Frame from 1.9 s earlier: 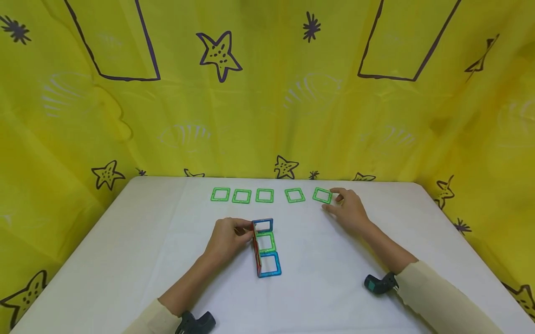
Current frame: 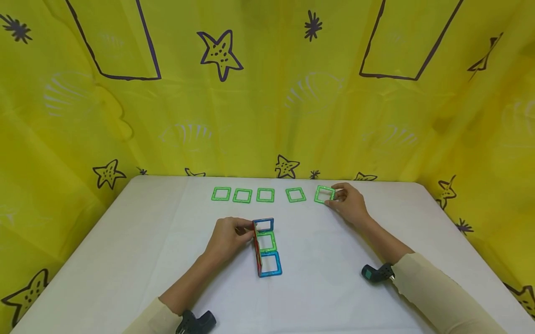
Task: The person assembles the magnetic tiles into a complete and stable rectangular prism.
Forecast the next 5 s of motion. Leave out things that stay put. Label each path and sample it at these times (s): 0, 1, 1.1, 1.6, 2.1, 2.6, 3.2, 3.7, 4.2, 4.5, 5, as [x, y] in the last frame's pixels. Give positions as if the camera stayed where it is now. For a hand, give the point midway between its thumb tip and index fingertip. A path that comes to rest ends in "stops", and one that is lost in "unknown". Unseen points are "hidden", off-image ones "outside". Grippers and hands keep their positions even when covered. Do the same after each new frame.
green square magnetic tile: [324, 195] [323, 198] [321, 199] [313, 206] [309, 211] [305, 217] [295, 224] [290, 228] [284, 232] [280, 233] [278, 234]
right hand: [335, 195] [334, 202] [331, 204] [323, 211] [317, 219] [311, 226] [301, 235] [296, 239] [290, 243] [287, 244] [283, 245]

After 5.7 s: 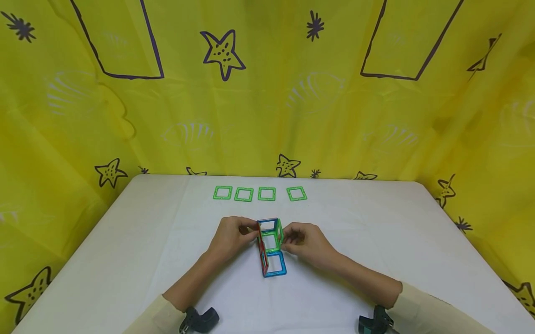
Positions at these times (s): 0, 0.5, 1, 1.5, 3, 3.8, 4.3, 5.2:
right hand: [285, 245] [286, 246] [294, 235] [306, 211] [305, 200] [307, 199] [310, 198] [309, 209]

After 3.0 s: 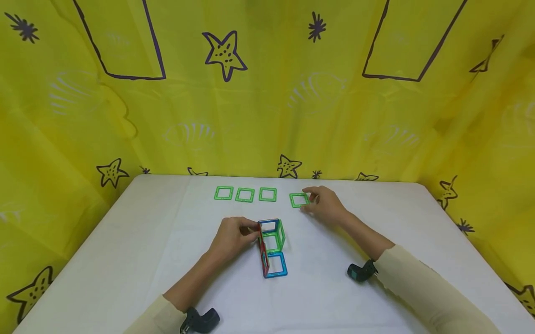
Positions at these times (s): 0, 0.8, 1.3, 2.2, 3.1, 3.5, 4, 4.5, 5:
green square magnetic tile: [300, 199] [300, 200] [300, 198] [300, 205] [300, 219] [299, 225] [298, 238] [298, 246] [296, 253]
right hand: [306, 200] [308, 200] [311, 199] [311, 210] [307, 228] [306, 237] [304, 249] [304, 258] [301, 266]

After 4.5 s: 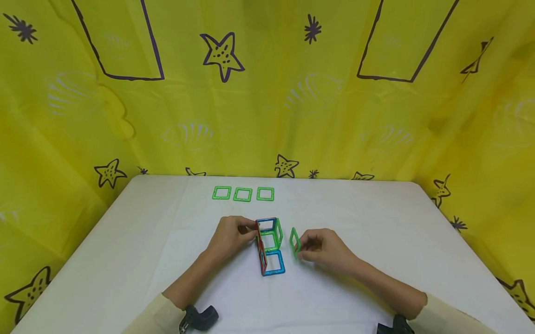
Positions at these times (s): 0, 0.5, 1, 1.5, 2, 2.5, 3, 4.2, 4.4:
green square magnetic tile: [295, 243] [293, 250] [288, 254] [286, 254] stops
right hand: [301, 256] [299, 264] [294, 267] [292, 268] [290, 270] [290, 271] [288, 273] [292, 224] [286, 224]

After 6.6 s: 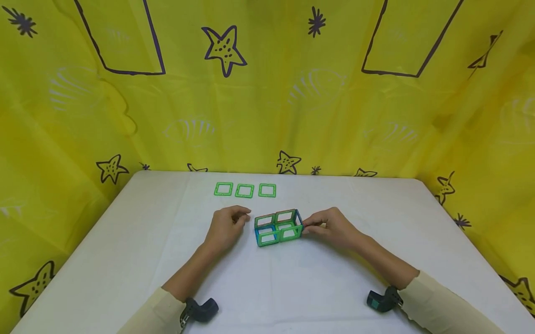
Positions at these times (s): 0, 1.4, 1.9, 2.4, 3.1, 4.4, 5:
left hand: [252, 216] [259, 224] [259, 225] [258, 224] [255, 223] [258, 200] [265, 196]

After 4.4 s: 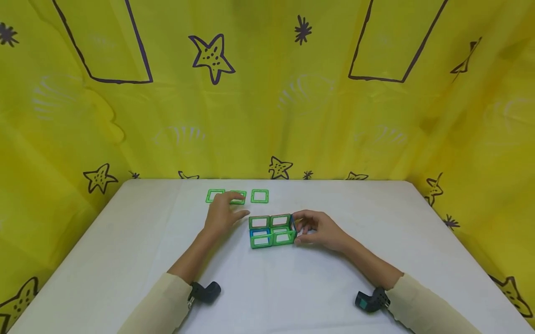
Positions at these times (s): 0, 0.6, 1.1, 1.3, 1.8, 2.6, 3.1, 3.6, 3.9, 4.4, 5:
green square magnetic tile: [260, 196] [260, 196] [260, 196] [260, 196] [260, 196] [261, 197] [260, 194] [260, 195] [258, 194] [254, 193] [246, 195]
left hand: [250, 206] [257, 202] [260, 201] [262, 198] [263, 196] [264, 197] [263, 195] [263, 197] [262, 196] [258, 198] [250, 201]

